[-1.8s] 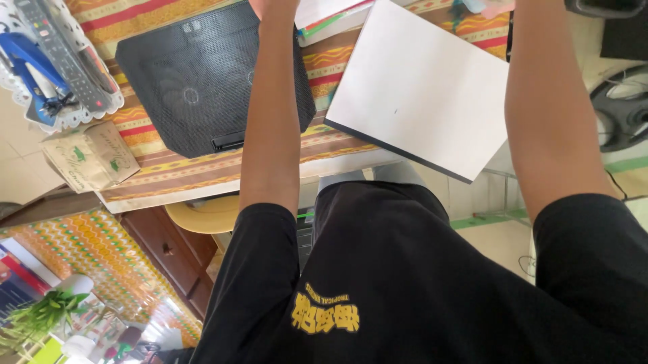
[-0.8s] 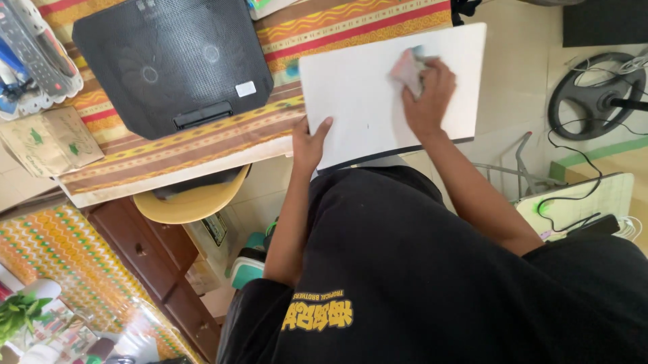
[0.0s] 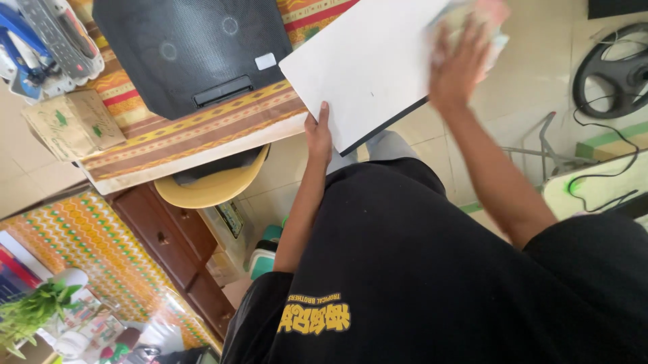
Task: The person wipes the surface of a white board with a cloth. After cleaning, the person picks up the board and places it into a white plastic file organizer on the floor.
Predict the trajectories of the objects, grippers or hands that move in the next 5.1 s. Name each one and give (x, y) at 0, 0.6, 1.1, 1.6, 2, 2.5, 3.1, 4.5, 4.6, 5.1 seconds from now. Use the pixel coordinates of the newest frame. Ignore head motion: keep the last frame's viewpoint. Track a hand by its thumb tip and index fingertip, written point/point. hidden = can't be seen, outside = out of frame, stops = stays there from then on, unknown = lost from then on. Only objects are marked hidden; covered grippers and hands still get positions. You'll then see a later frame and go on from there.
white board with black edge strip: (385, 56) (381, 54) (388, 57) (385, 56) (395, 48) (397, 47) (398, 48) (433, 48) (440, 49) (428, 45)
round multicolored cloth: (468, 32) (459, 52) (350, 124) (426, 46) (352, 103) (385, 73) (450, 30) (369, 74) (368, 62) (357, 11)
left hand: (324, 103)/(327, 98) (309, 100)/(320, 96) (309, 99)/(322, 94) (309, 97)/(322, 95) (318, 90)/(330, 86) (323, 89)/(334, 89) (338, 94)/(337, 92) (354, 84)/(333, 60) (358, 78)/(335, 48) (381, 22)/outside
right hand: (428, 59)/(438, 25) (428, 75)/(425, 49) (347, 150)/(332, 130) (399, 74)/(403, 47) (336, 134)/(331, 103) (341, 110)/(343, 76) (436, 48)/(462, 12) (414, 30)/outside (418, 26)/outside (419, 34)/outside

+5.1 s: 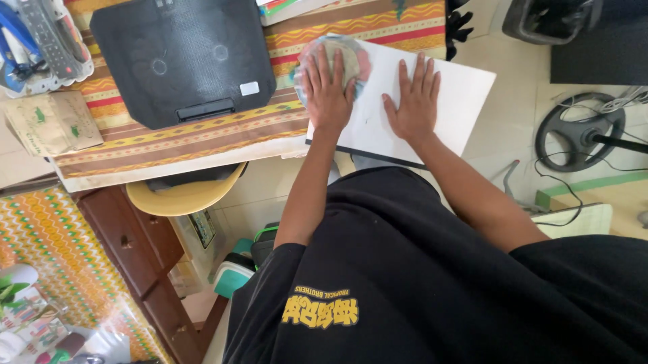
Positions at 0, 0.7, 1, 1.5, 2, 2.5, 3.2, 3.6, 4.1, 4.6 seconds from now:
white board with black edge strip: (397, 102) (396, 109) (392, 112) (393, 103) (390, 108) (389, 109) (388, 108) (392, 109) (390, 94) (395, 79)
round multicolored cloth: (332, 69) (333, 90) (327, 102) (320, 102) (322, 120) (321, 80) (316, 88) (327, 121) (325, 117) (322, 53)
left hand: (353, 81)/(339, 52) (350, 103)/(341, 72) (338, 123)/(334, 96) (340, 110)/(329, 83) (345, 129)/(333, 99) (344, 91)/(332, 59) (340, 100)/(326, 68) (341, 141)/(338, 114) (356, 133)/(343, 101) (348, 73)/(337, 37)
right hand: (385, 96)/(406, 61) (384, 99)/(402, 67) (380, 101)/(398, 69) (386, 95)/(411, 66) (370, 107)/(376, 71) (369, 113)/(370, 78) (369, 111)/(371, 77) (368, 112)/(371, 77) (368, 95)/(371, 59) (364, 95)/(372, 60)

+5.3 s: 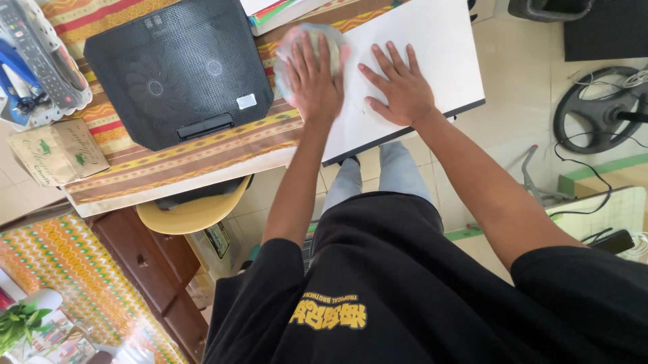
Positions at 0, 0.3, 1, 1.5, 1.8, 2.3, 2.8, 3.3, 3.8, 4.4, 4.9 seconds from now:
round multicolored cloth: (312, 61) (337, 143) (331, 144) (317, 65) (333, 135) (330, 80) (327, 79) (342, 52) (422, 23) (454, 51) (410, 127)
left hand: (342, 72)/(324, 38) (361, 158)/(350, 124) (353, 158)/(341, 123) (347, 80)/(326, 45) (358, 147)/(345, 113) (360, 94)/(340, 58) (356, 82)/(332, 56) (322, 101)/(292, 81) (320, 104)/(291, 84) (320, 106)/(292, 87) (319, 107)/(288, 99)
right hand: (367, 99)/(361, 66) (367, 97)/(361, 63) (366, 96)/(361, 63) (366, 98)/(362, 66) (366, 95)/(359, 61) (369, 95)/(363, 62) (373, 90)/(368, 59) (317, 83)/(317, 43) (383, 35)/(396, 3) (429, 73)/(436, 43) (392, 143)/(392, 122)

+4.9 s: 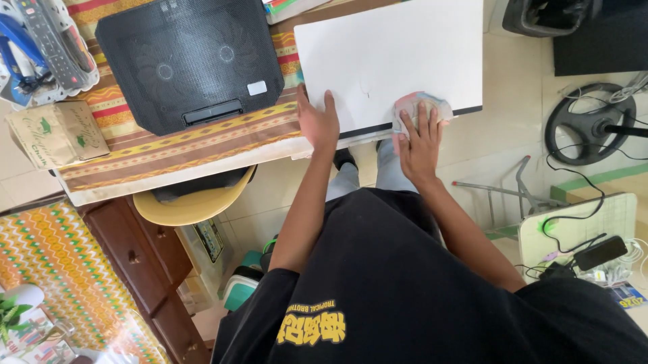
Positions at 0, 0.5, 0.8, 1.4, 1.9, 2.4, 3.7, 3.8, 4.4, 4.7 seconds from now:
white board with black edge strip: (392, 65) (398, 77) (395, 80) (402, 75) (400, 72) (400, 73) (402, 75) (402, 75) (403, 61) (401, 61)
round multicolored cloth: (421, 117) (354, 148) (453, 82) (411, 91) (342, 109) (477, 66) (436, 87) (471, 55) (349, 100) (332, 69)
left hand: (332, 95)/(302, 86) (333, 116)/(337, 121) (332, 117)/(334, 117) (335, 113)/(337, 115) (319, 110)/(328, 113) (330, 109)/(336, 116) (333, 106)/(333, 110) (332, 106)/(335, 113) (312, 97)/(329, 97) (318, 96)/(336, 102)
right hand: (403, 133)/(403, 112) (336, 166)/(336, 144) (430, 88)/(437, 61) (393, 106)/(391, 76) (329, 126)/(321, 96) (437, 83)/(447, 55) (412, 107)/(414, 80) (435, 74)/(443, 46) (336, 124)/(320, 105) (322, 91)/(307, 65)

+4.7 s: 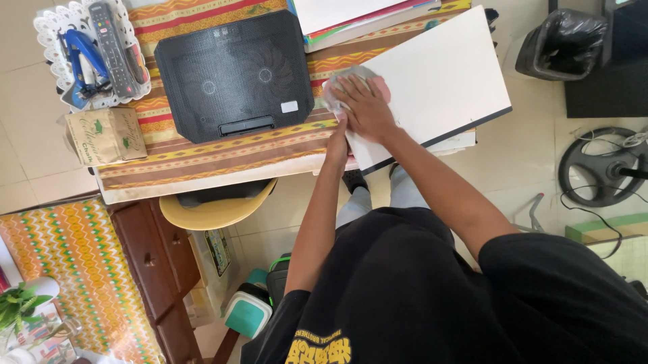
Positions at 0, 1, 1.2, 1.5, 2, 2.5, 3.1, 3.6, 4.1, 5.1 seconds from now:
white board with black edge strip: (417, 91) (420, 91) (417, 90) (412, 90) (414, 89) (399, 86) (415, 112) (413, 114) (412, 110) (417, 105)
round multicolored cloth: (355, 93) (392, 150) (487, 91) (438, 47) (455, 113) (533, 100) (469, 106) (456, 55) (404, 84) (437, 141)
left hand: (341, 117)/(355, 125) (356, 121)/(358, 132) (357, 123)/(359, 135) (349, 120)/(355, 134) (356, 120)/(356, 132) (352, 136)/(349, 127) (355, 176)/(378, 145) (363, 179)/(361, 139) (363, 174)/(353, 135) (363, 174)/(356, 132)
right hand: (345, 111)/(333, 88) (384, 169)/(378, 144) (465, 102)/(474, 79) (408, 60)/(417, 35) (435, 133)/(436, 110) (536, 95)/(522, 95) (453, 133)/(468, 109) (425, 76)/(437, 49) (395, 106)/(389, 83) (422, 171)/(422, 141)

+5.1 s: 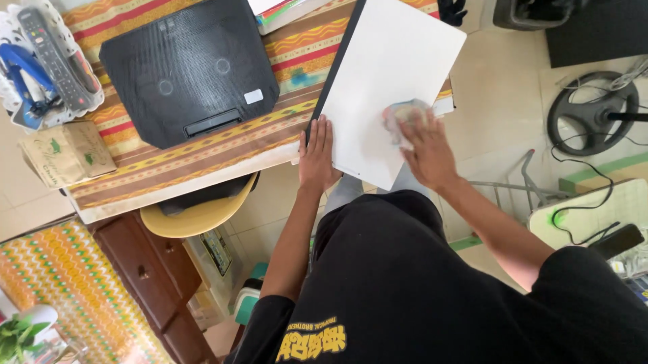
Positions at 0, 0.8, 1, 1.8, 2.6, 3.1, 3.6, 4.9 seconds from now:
white board with black edge strip: (385, 87) (382, 87) (386, 86) (386, 92) (384, 102) (385, 103) (388, 104) (395, 85)
round multicolored cloth: (409, 122) (333, 77) (343, 145) (371, 80) (339, 94) (374, 184) (325, 136) (407, 135)
left hand: (339, 165)/(325, 123) (345, 159)/(314, 122) (345, 159)/(310, 126) (352, 168)/(345, 163) (327, 165)/(343, 166) (324, 164)/(342, 172) (322, 162)/(343, 167) (349, 139)/(346, 146)
right hand: (398, 155)/(394, 125) (329, 109)/(318, 83) (335, 168)/(324, 141) (355, 111)/(351, 85) (337, 123)/(321, 106) (376, 207)/(360, 187) (324, 161)/(308, 140) (413, 159)/(394, 137)

